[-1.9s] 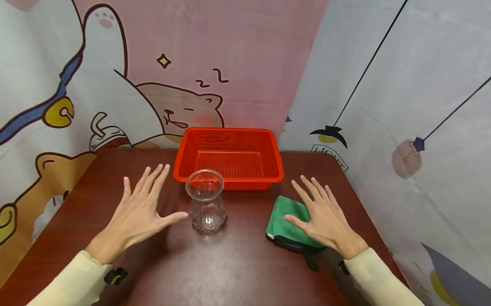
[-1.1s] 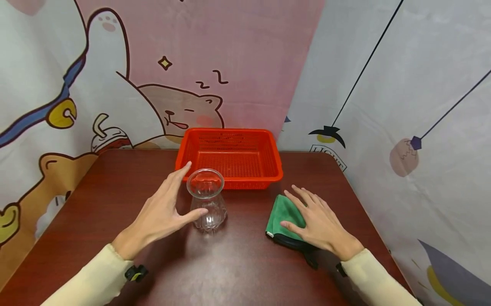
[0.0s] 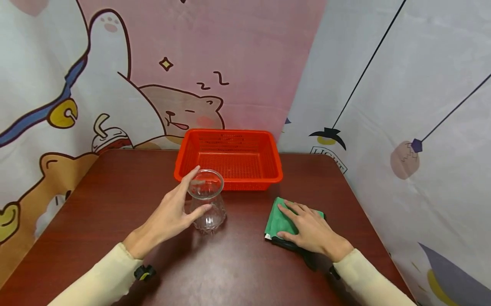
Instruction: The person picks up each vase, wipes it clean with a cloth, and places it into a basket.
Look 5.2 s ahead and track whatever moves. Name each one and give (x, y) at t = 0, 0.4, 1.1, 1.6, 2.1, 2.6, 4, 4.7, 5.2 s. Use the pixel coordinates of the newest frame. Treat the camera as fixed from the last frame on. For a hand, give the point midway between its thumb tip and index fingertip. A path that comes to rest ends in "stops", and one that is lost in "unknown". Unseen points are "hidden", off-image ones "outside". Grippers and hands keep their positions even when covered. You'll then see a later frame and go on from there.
green cloth with black trim: (291, 224) (288, 226) (278, 221) (266, 209) (250, 202) (237, 198) (232, 214) (239, 221) (239, 222)
right hand: (284, 220) (280, 221) (279, 216) (268, 207) (253, 199) (239, 193) (229, 210) (238, 227) (237, 224)

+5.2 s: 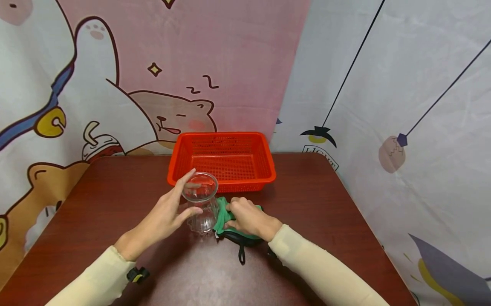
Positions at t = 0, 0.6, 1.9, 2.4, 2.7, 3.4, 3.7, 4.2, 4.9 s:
green cloth with black trim: (233, 223) (232, 222) (222, 207) (222, 203) (222, 204) (222, 207) (222, 208) (223, 213) (227, 217)
right hand: (232, 225) (231, 226) (221, 202) (222, 195) (221, 195) (220, 201) (220, 204) (220, 208) (225, 216)

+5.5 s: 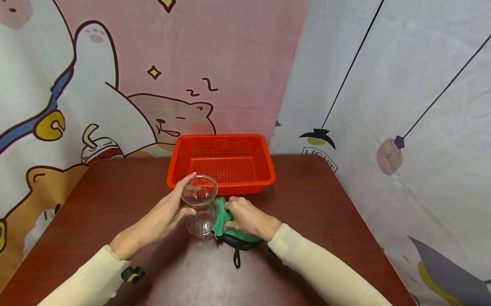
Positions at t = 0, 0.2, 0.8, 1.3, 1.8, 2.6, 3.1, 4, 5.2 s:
green cloth with black trim: (232, 224) (232, 225) (232, 225) (232, 225) (229, 222) (225, 218) (221, 209) (222, 205) (225, 216)
right hand: (229, 225) (229, 226) (228, 223) (227, 222) (225, 218) (221, 210) (220, 201) (221, 198) (222, 213)

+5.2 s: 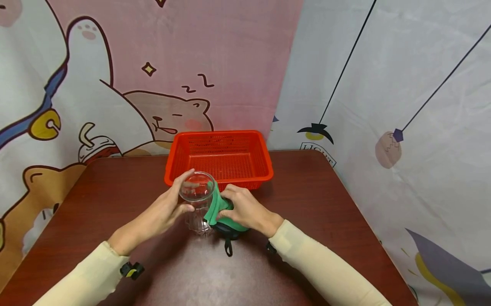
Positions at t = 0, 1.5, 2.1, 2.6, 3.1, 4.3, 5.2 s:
green cloth with black trim: (223, 213) (231, 220) (229, 219) (225, 214) (220, 203) (219, 199) (226, 213)
right hand: (220, 210) (225, 216) (223, 211) (220, 206) (219, 196) (217, 192) (219, 203)

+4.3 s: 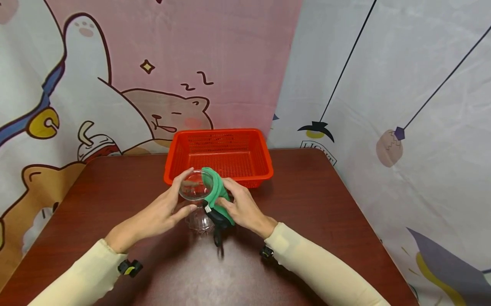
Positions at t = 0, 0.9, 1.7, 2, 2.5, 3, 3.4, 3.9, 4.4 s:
green cloth with black trim: (219, 198) (226, 212) (231, 219) (231, 219) (231, 220) (231, 219) (231, 218) (229, 217) (226, 214)
right hand: (216, 192) (219, 202) (229, 221) (224, 214) (225, 213) (224, 213) (224, 210) (222, 206) (221, 204)

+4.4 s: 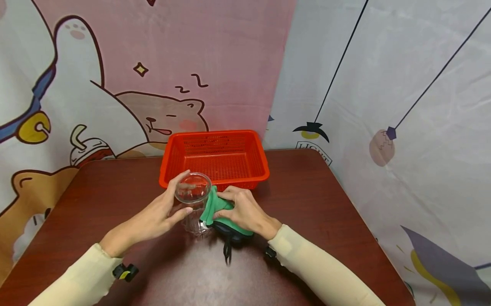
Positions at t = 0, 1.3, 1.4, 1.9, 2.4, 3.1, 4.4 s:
green cloth with black trim: (222, 216) (220, 201) (220, 201) (222, 200) (224, 201) (230, 200) (222, 204)
right hand: (217, 206) (217, 190) (217, 191) (218, 191) (221, 192) (226, 191) (217, 191)

